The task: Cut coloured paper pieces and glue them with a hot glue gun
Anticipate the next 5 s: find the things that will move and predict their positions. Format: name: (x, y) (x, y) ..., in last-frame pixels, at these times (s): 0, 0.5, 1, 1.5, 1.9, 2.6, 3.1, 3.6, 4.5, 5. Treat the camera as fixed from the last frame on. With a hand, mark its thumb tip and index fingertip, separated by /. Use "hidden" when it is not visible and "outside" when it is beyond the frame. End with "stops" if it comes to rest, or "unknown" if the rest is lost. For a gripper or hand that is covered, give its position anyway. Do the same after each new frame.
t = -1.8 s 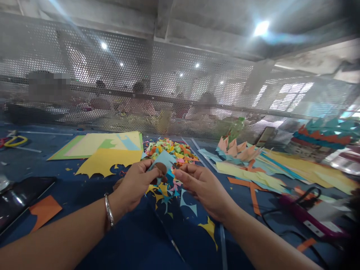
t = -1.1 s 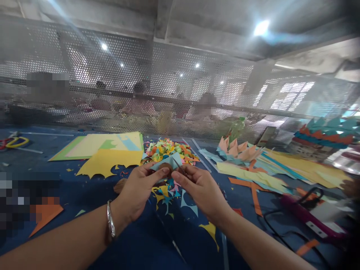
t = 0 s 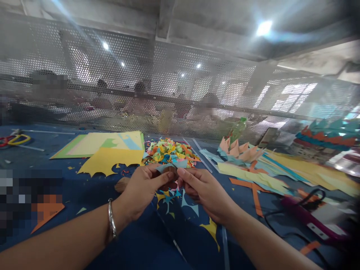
left hand: (178, 176)/(180, 176) (176, 174)/(177, 178) (175, 175)/(176, 179) (177, 177)/(181, 172) (177, 178)/(180, 180) (176, 179)/(175, 185) (174, 181)/(176, 184) (173, 185)/(172, 189) stops
right hand: (179, 168)/(182, 188) (179, 168)/(185, 189) (179, 169)/(186, 190) (179, 171)/(186, 190) (178, 172)/(187, 191) (179, 173)/(189, 192) (178, 175)/(188, 192) (178, 177)/(190, 193) (177, 178)/(189, 194) (176, 178)/(188, 195)

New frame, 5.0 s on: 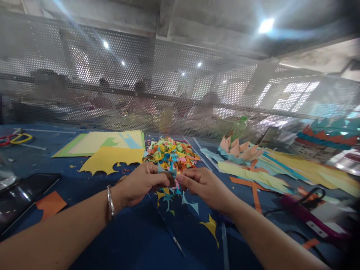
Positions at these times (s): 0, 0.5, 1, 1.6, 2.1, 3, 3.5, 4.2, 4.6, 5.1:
small brown cardboard disc: (169, 178) (169, 177) (171, 178) (169, 168) (171, 171) stops
light blue paper piece: (166, 171) (166, 171) (169, 170) (169, 160) (172, 160) (172, 163) (172, 163) (172, 165) stops
small thread snips: (178, 173) (177, 171) (183, 168) (183, 161) (181, 169) stops
left hand: (171, 183)/(170, 188) (172, 183)/(171, 190) (177, 183)/(174, 186) (174, 169)/(171, 171) (177, 171)/(173, 174) (177, 173)/(173, 176) (177, 173)/(174, 177) (175, 174)/(174, 179) stops
right hand: (177, 176)/(188, 192) (176, 172)/(186, 187) (175, 177)/(178, 179) (185, 161)/(185, 177) (181, 167)/(185, 185) (181, 168)/(187, 187) (182, 168)/(190, 188) (182, 170)/(192, 189) stops

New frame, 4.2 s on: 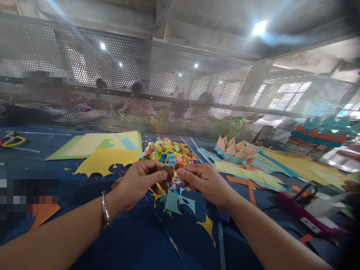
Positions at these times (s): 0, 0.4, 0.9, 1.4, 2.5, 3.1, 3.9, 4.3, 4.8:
small brown cardboard disc: (166, 173) (166, 173) (167, 173) (167, 175) (168, 177) (165, 179) (143, 215) (132, 220) (132, 220)
light blue paper piece: (168, 166) (168, 167) (169, 167) (170, 169) (170, 172) (162, 193) (149, 227) stops
small thread snips: (177, 171) (176, 170) (177, 171) (176, 172) (176, 173) (177, 168) (179, 168) (185, 170) (186, 171)
left hand: (170, 175)/(169, 180) (171, 175)/(169, 180) (171, 175)/(170, 181) (171, 177)/(169, 183) (170, 181)/(169, 187) (169, 181)/(165, 184) (147, 204)/(138, 211) (130, 162)/(134, 162) (132, 149)/(133, 150)
right hand: (177, 171)/(188, 189) (178, 171)/(188, 189) (178, 172)/(188, 189) (177, 173)/(188, 189) (176, 175)/(188, 190) (177, 166)/(182, 183) (174, 172)/(189, 184) stops

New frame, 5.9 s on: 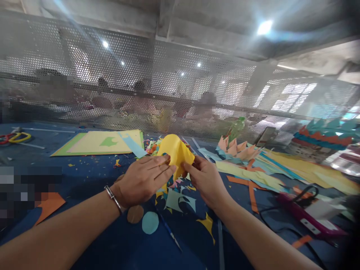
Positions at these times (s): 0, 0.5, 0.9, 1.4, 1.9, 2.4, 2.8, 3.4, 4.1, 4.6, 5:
large brown cardboard disc: (120, 179) (123, 182) (142, 167) (169, 169) (172, 167) (171, 172) (169, 172) (168, 173) (169, 174) (169, 175) (168, 177)
yellow paper sheet with scalloped edge: (174, 151) (182, 152) (181, 151) (169, 147) (161, 142) (159, 147) (148, 144) (146, 142) stops
left hand: (166, 174)/(176, 168) (129, 176)/(127, 171) (147, 167)/(142, 168) (171, 162)/(163, 166) (157, 153)/(147, 156) (168, 158)/(171, 167) (170, 160)/(170, 175) (171, 160)/(166, 178) (169, 160)/(174, 172) (169, 161)/(169, 177) (171, 162)/(174, 164)
right hand: (183, 161)/(184, 163) (189, 157)/(189, 157) (188, 158)/(186, 155) (178, 164)/(177, 163) (179, 163)/(178, 163) (178, 166)/(177, 166) (176, 167)/(173, 165) (176, 168)/(174, 167) (175, 172)/(174, 167) (175, 173)/(173, 168) (175, 175)/(175, 171)

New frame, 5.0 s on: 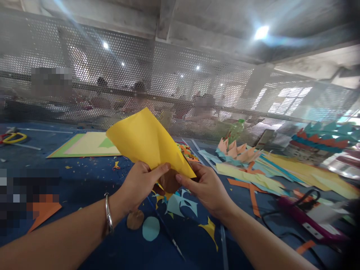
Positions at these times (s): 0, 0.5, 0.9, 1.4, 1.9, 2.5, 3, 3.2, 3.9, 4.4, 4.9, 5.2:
large brown cardboard disc: (170, 181) (171, 181) (166, 169) (166, 167) (170, 170) (172, 170) (168, 170) (167, 169) (168, 172) (167, 171) (167, 172) (166, 169)
yellow paper sheet with scalloped edge: (147, 142) (148, 143) (134, 143) (128, 145) (128, 151) (130, 152) (131, 147) (134, 142) (157, 158) (154, 159) (154, 158) (152, 156)
small thread snips: hidden hidden (188, 155) (179, 165) (181, 164) (182, 165) (180, 166) (180, 166) (180, 169) (180, 170) (179, 169) (178, 167)
left hand: (172, 165)/(176, 167) (177, 171)/(178, 170) (172, 165)/(172, 165) (170, 162)/(171, 161) (173, 166)/(173, 161) (175, 167)/(175, 166) (172, 166)/(171, 172) (172, 166)/(172, 174) (176, 169)/(174, 173) (175, 170)/(172, 164) (177, 169)/(179, 159) (175, 167)/(177, 163)
right hand: (177, 178)/(177, 174) (177, 178)/(177, 174) (188, 160)/(184, 172) (181, 164)/(182, 181) (182, 164)/(185, 180) (183, 165)/(186, 181) (182, 165)/(187, 185) (182, 166)/(186, 185) (180, 167)/(186, 186) (179, 166)/(184, 186) stops

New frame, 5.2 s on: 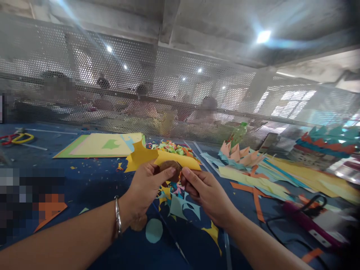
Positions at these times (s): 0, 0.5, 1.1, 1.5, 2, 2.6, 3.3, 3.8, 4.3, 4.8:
yellow paper sheet with scalloped edge: (156, 158) (157, 158) (165, 160) (167, 159) (168, 159) (167, 162) (166, 160) (164, 160) (165, 156) (166, 157)
left hand: (179, 169)/(181, 166) (176, 169)/(176, 171) (182, 174)/(182, 177) (181, 174)/(182, 175) (180, 178)/(183, 173) (180, 181)/(179, 176) (182, 178)/(186, 174) (180, 178)/(183, 176) (179, 181)/(184, 178) (178, 182)/(180, 185)
right hand: (183, 168)/(186, 186) (184, 166)/(181, 183) (183, 168)/(189, 186) (184, 170)/(189, 189) (184, 171)/(190, 189) (184, 172)/(192, 190) (186, 171)/(192, 191) stops

